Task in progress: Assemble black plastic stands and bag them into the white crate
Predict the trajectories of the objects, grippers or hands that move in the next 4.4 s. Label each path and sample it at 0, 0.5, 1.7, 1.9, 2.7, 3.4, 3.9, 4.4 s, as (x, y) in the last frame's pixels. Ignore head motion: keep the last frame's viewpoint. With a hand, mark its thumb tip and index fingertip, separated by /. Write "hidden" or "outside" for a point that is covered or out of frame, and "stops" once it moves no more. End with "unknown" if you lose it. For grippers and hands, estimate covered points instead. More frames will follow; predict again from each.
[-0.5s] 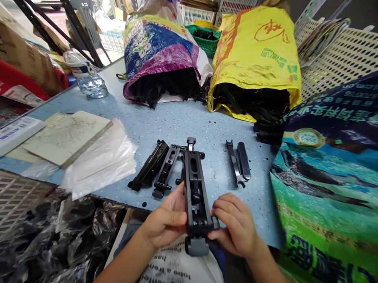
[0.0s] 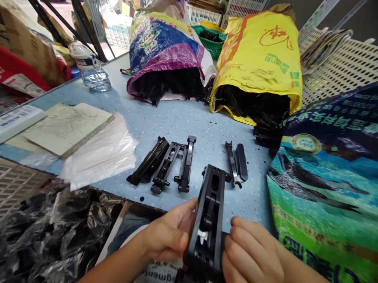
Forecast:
black plastic folding stand: (209, 219) (199, 195) (196, 187) (195, 177) (182, 184) (216, 179) (207, 157) (207, 157)
black plastic folding stand: (237, 164) (237, 164) (237, 164) (237, 164) (237, 164) (237, 164) (237, 164) (227, 170)
left hand: (193, 247)/(216, 216) (194, 239)/(196, 173) (181, 224)/(189, 173) (190, 213)/(191, 169) (179, 181)/(194, 179) (203, 188)/(191, 157) (188, 187)/(185, 169) (212, 194)/(209, 180)
right hand: (206, 267)/(217, 276) (204, 213)/(215, 233) (195, 206)/(207, 222) (202, 197)/(210, 213) (181, 243)/(191, 237) (215, 193)/(213, 192) (246, 174)/(251, 171) (241, 185)/(238, 183)

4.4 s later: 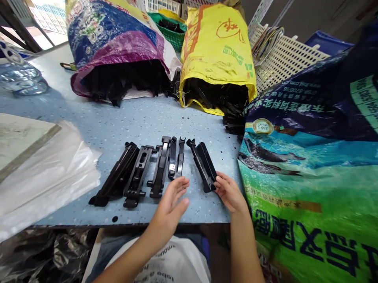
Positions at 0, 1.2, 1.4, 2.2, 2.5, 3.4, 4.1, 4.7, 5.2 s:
black plastic folding stand: (203, 164) (175, 216) (171, 215) (157, 206) (150, 199) hidden (180, 183) (180, 182) (180, 189)
left hand: (188, 195)/(185, 180) (162, 204)/(182, 222) (154, 205)/(188, 204) (147, 215)/(173, 205) (140, 197)/(166, 187) (192, 282)/(221, 267) (178, 185)/(186, 182) (177, 192)/(188, 175) (179, 215)/(189, 190)
right hand: (216, 176)/(214, 174) (202, 189)/(206, 177) (195, 186)/(199, 173) (186, 203)/(184, 204) (155, 266)/(161, 231) (182, 257)/(170, 227) (187, 224)/(184, 210) (199, 197)/(202, 216) (198, 205)/(200, 225)

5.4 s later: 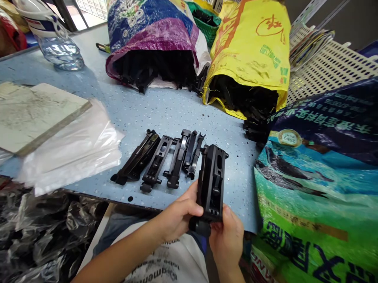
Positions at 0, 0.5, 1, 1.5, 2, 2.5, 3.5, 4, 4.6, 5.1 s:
black plastic folding stand: (211, 186) (225, 194) (221, 184) (199, 161) stops
black plastic folding stand: (136, 158) (136, 158) (136, 158) (122, 152) (114, 160) (165, 173) (166, 172) (148, 176) (75, 138) (87, 129)
black plastic folding stand: (157, 163) (157, 163) (157, 163) (157, 163) (179, 158) (186, 156) stops
clear plastic bag: hidden hidden hidden hidden hidden hidden (79, 142) (80, 132) (50, 147) (50, 136)
left hand: (202, 211)/(214, 186) (214, 248)/(206, 177) (175, 180)/(176, 162) (116, 159)/(116, 150) (121, 188)/(110, 162) (87, 136)/(85, 138) (85, 141)/(89, 131) (80, 134)/(84, 136) (70, 127)/(70, 130) (34, 111)/(39, 114)
right hand: (221, 205)/(221, 226) (221, 213)/(218, 230) (223, 184)/(228, 177) (161, 187)/(153, 171) (159, 171)/(163, 156) (163, 173)/(171, 165) (160, 171)/(172, 162) (141, 171)/(152, 162) (77, 128)/(71, 134) (84, 122)/(83, 124)

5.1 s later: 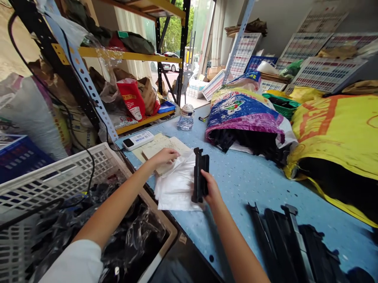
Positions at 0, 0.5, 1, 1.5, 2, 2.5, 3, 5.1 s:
black plastic folding stand: (200, 175) (191, 175) (197, 183) (191, 179) (211, 159) (249, 189) (300, 217) (125, 230)
clear plastic bag: (179, 171) (175, 176) (179, 171) (179, 172) (204, 148) (250, 187) (304, 213) (124, 229)
left hand: (181, 157)/(180, 158) (180, 159)/(181, 160) (183, 151)/(182, 154) (186, 152)/(186, 156) (221, 186)/(226, 187) (244, 175)/(244, 173) (271, 217)/(266, 191) (118, 227)/(118, 227)
right hand: (200, 170)/(197, 170) (192, 166)/(186, 173) (197, 181)/(196, 172) (184, 178)/(187, 170) (211, 166)/(220, 149) (253, 188)/(255, 184) (324, 208)/(310, 206) unknown

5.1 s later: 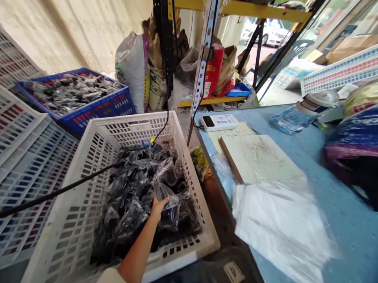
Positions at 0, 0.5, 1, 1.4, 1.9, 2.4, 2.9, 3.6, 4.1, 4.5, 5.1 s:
black plastic folding stand: (168, 200) (177, 178) (177, 184) hidden hidden hidden hidden hidden hidden hidden hidden
black plastic folding stand: outside outside outside outside outside outside outside outside (302, 239) (302, 235) outside
clear plastic bag: (168, 199) (174, 175) (176, 182) hidden hidden hidden hidden hidden hidden hidden hidden
clear plastic bag: hidden hidden hidden hidden (291, 224) (292, 216) (294, 222) (300, 228) (282, 221) (295, 221) hidden
left hand: (164, 195)/(163, 193) (178, 172)/(176, 170) (190, 188)/(191, 186) (293, 251)/(297, 242) (297, 217)/(294, 215) (298, 192)/(294, 196) (306, 212)/(295, 204) (319, 217)/(299, 215) (325, 217)/(302, 212) (331, 206)/(315, 202) unknown

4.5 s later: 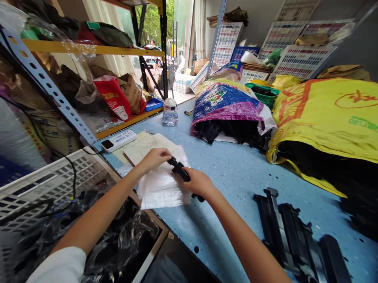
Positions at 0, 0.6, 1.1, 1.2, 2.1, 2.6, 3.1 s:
black plastic folding stand: (185, 178) (212, 166) (288, 205) (290, 205) (284, 254) (341, 249) (305, 221)
clear plastic bag: (165, 175) (197, 150) (270, 168) (282, 166) (259, 201) (313, 196) (305, 190)
left hand: (172, 157)/(171, 159) (208, 167)/(209, 168) (270, 202)/(270, 203) (278, 197)/(278, 198) (286, 195)/(281, 198) (301, 250)/(297, 243) (325, 211)/(299, 188)
right hand: (185, 183)/(179, 172) (207, 169)/(207, 156) (288, 204)/(276, 187) (281, 201)/(286, 184) (287, 260)/(267, 230) (344, 249)/(312, 234) (286, 216)/(289, 195)

